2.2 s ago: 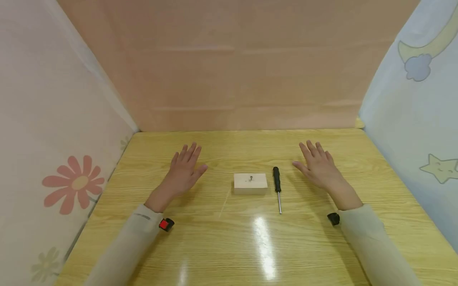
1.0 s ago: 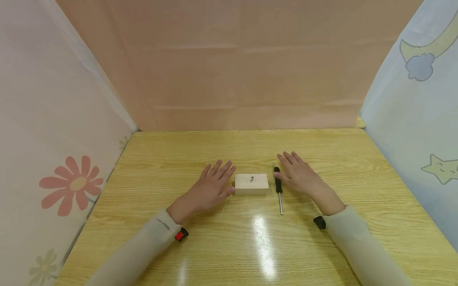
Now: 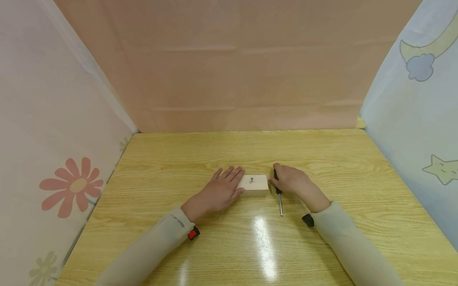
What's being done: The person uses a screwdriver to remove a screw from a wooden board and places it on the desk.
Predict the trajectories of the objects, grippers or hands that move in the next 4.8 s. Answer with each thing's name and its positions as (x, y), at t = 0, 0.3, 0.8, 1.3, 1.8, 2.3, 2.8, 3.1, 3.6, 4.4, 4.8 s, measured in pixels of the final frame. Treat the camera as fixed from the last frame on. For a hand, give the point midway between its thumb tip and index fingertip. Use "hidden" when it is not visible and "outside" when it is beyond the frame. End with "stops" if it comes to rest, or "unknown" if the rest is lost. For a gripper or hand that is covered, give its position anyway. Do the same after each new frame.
black-handled screwdriver: (278, 189) (278, 188) (275, 163) (267, 158) (259, 161) (254, 162) stops
right hand: (276, 175) (276, 172) (277, 146) (273, 148) (264, 152) (256, 152) stops

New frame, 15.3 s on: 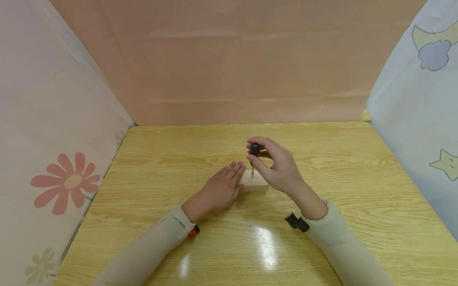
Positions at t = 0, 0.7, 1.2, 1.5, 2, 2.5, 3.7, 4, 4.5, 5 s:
black-handled screwdriver: (253, 159) (255, 159) (255, 159) (254, 159) (256, 157) (255, 157) (257, 157) (257, 156) (262, 153) (269, 152)
right hand: (252, 151) (252, 153) (254, 145) (251, 151) (255, 144) (255, 143) (258, 142) (259, 141) (265, 138) (272, 136)

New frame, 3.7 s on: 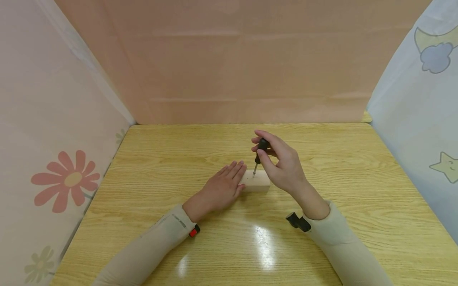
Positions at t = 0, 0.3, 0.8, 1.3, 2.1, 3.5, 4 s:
black-handled screwdriver: (258, 157) (258, 156) (264, 153) (271, 153) (280, 157) (282, 163) (281, 168)
right hand: (260, 142) (261, 142) (267, 138) (274, 136) (282, 139) (285, 141) (283, 146)

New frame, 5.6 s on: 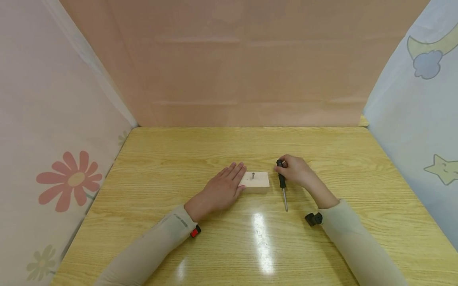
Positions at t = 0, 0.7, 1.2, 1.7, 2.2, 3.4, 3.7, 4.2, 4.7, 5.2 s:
right hand: (281, 166) (281, 172) (280, 171) (280, 167) (273, 168) (264, 187) stops

